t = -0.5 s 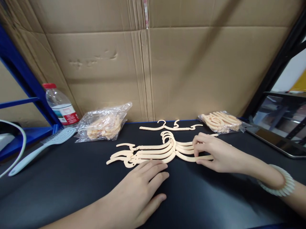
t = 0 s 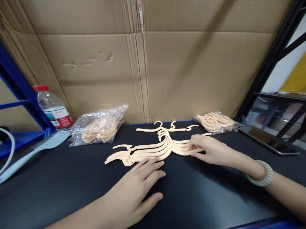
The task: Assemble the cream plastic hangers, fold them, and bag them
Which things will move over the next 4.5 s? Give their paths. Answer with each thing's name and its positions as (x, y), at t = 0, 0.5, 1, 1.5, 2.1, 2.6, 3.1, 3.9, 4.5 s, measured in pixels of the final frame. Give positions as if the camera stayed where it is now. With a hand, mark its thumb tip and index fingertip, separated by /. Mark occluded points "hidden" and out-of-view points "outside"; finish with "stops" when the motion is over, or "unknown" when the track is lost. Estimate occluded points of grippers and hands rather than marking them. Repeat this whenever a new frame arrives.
cream plastic folding hanger: (161, 128) (161, 128) (161, 128) (161, 128) (160, 129) (163, 122) (186, 124) (188, 134) (189, 138)
cream plastic hanger end piece: (173, 125) (173, 125) (174, 122) (175, 120) (133, 128) (122, 141) (111, 154) (118, 146) (122, 147)
left hand: (160, 195)/(168, 177) (157, 178)/(166, 169) (178, 123)/(175, 120) (176, 118)/(174, 116) (139, 126)/(139, 129) (127, 136)/(126, 144) (137, 148)/(137, 146) (141, 154)/(138, 153) (140, 153)/(136, 156)
right hand: (194, 153)/(193, 153) (192, 141)/(191, 143) (199, 129)/(198, 132) (201, 127)/(199, 130) (181, 132)/(176, 131) (177, 126)/(177, 127) (194, 133)/(192, 135) (193, 142)/(192, 143) (195, 144)/(192, 144)

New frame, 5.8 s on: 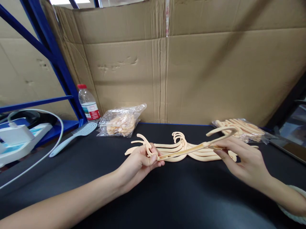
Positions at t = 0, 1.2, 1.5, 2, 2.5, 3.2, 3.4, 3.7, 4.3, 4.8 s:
cream plastic folding hanger: (187, 155) (187, 155) (187, 155) (187, 155) (190, 151) (185, 135) stops
cream plastic folding hanger: (205, 145) (202, 130) (203, 128) (188, 153) (190, 156) (183, 138) stops
cream plastic folding hanger: (186, 149) (186, 149) (186, 149) (186, 149) (189, 148) (184, 133) stops
cream plastic folding hanger: (186, 146) (186, 146) (186, 146) (186, 146) (189, 144) (184, 131) stops
cream plastic folding hanger: (185, 143) (185, 143) (185, 143) (185, 143) (188, 141) (184, 129) stops
cream plastic hanger end piece: (147, 144) (137, 148) (140, 149) (130, 172) (135, 156) (140, 140) stops
left hand: (162, 157)/(155, 156) (159, 149)/(153, 150) (162, 150)/(165, 160) (178, 198)/(185, 171) (174, 185)/(177, 157) (174, 154)/(170, 137) (175, 152)/(170, 135) (172, 152)/(170, 135) (164, 153)/(164, 162) (164, 158)/(167, 163)
right hand: (217, 149)/(211, 147) (217, 148)/(213, 143) (219, 143)/(216, 140) (208, 159)/(206, 161) (206, 163)/(200, 146) (191, 141)/(192, 130) (190, 140)/(191, 130) (192, 142)/(192, 129) (209, 157)/(203, 158) (209, 156)/(207, 158)

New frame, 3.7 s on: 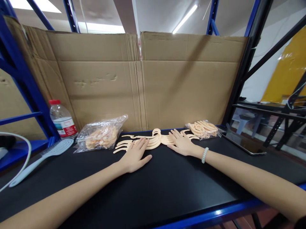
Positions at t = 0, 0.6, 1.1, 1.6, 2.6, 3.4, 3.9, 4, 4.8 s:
left hand: (151, 156)/(150, 141) (144, 157)/(144, 165) (144, 162)/(147, 166) (142, 160)/(144, 167) (149, 168)/(156, 161) (147, 158)/(151, 150) (146, 151)/(144, 146) (146, 151)/(144, 146) (144, 147)/(139, 140)
right hand: (168, 145)/(169, 134) (180, 154)/(177, 156) (180, 154)/(179, 156) (181, 150)/(180, 152) (180, 144)/(180, 145) (180, 145)/(176, 144) (183, 139)/(183, 140) (183, 139)/(181, 139) (180, 139)/(177, 135)

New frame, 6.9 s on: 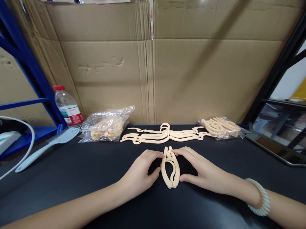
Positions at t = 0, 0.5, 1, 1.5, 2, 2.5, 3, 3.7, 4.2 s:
cream plastic folding hanger: (169, 137) (169, 137) (170, 136) (170, 137) (172, 134) (174, 131) (172, 131) stops
left hand: (159, 168)/(167, 158) (159, 167)/(165, 156) (154, 158)/(160, 153) (154, 158)/(159, 153) (154, 155)/(157, 152) (152, 151)/(153, 146) (153, 148)/(148, 134) (153, 146)/(153, 140) (152, 144)/(149, 137)
right hand: (180, 181)/(170, 151) (181, 174)/(172, 155) (197, 140)/(191, 137) (193, 142)/(190, 141) (194, 139)/(194, 142) (200, 135)/(198, 136) (200, 135)/(197, 133) (205, 134)/(198, 132) (199, 135)/(195, 130)

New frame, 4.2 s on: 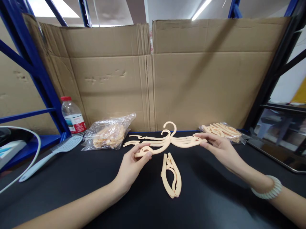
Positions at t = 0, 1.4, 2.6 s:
cream plastic folding hanger: (171, 139) (178, 183) (189, 173)
left hand: (153, 152)/(150, 144) (174, 173)/(173, 169) (169, 196)/(180, 193)
right hand: (199, 142)/(195, 137) (188, 186)/(175, 182) (189, 173)/(184, 158)

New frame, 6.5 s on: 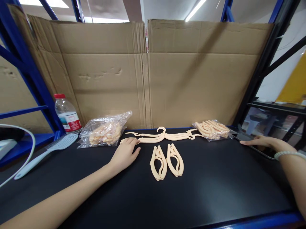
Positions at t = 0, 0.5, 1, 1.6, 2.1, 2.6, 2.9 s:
left hand: (139, 147)/(140, 144) (138, 146)/(140, 143) (137, 144)/(140, 141) (146, 146)/(139, 134) (149, 148)/(148, 144) (150, 149)/(148, 146) (149, 147)/(144, 138)

